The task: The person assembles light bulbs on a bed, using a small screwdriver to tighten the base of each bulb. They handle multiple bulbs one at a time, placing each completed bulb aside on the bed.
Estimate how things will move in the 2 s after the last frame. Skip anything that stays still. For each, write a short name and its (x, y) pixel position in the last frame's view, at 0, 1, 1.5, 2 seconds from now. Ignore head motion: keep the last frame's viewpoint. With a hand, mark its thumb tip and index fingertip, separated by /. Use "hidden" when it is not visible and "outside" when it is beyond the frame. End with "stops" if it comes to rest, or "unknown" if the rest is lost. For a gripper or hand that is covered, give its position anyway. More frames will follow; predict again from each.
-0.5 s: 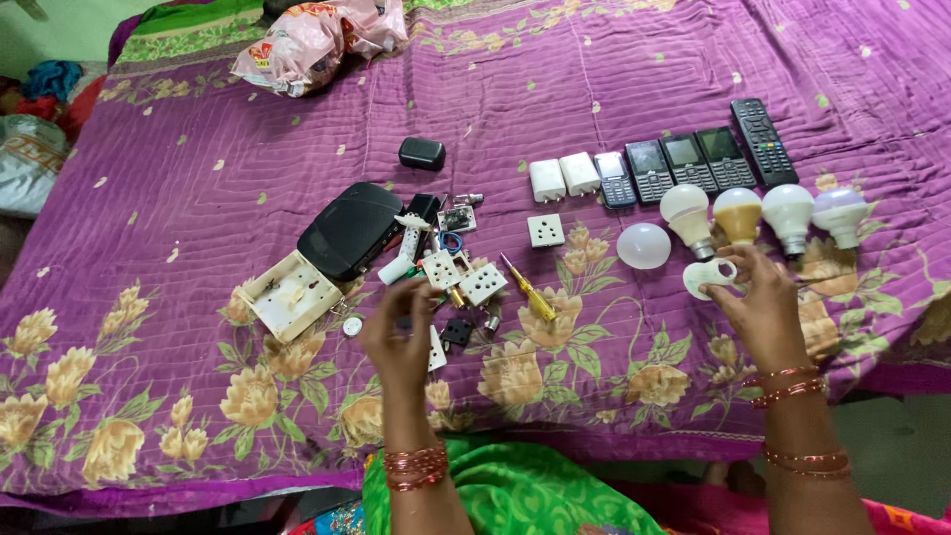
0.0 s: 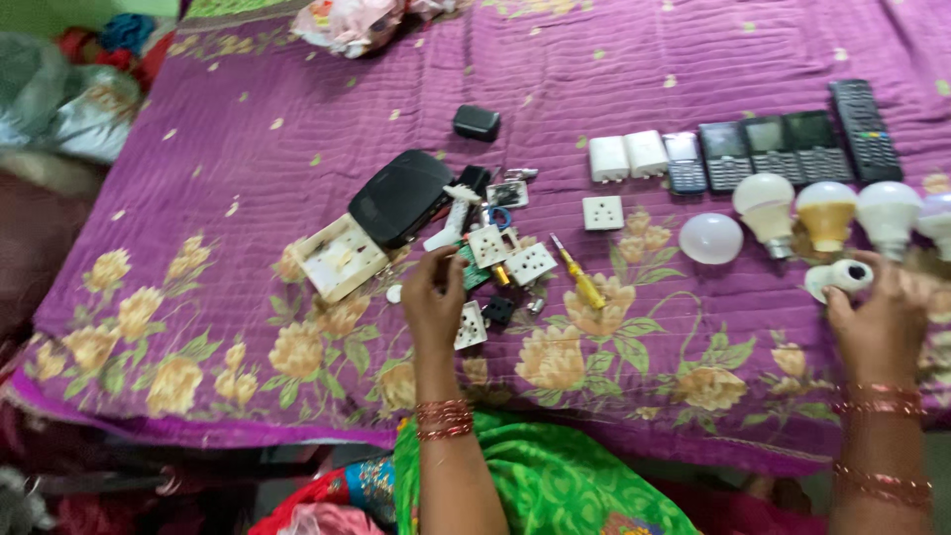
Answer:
white plastic bulb housing: (838, 278) (808, 279) stops
white square electrical socket: (529, 265) (499, 249) (431, 245) (416, 259)
left hand: (459, 257)/(455, 248) (505, 268)/(496, 233) (448, 259)/(421, 229) (437, 265)/(415, 243)
right hand: (832, 295)/(862, 271) (619, 312)/(615, 303) stops

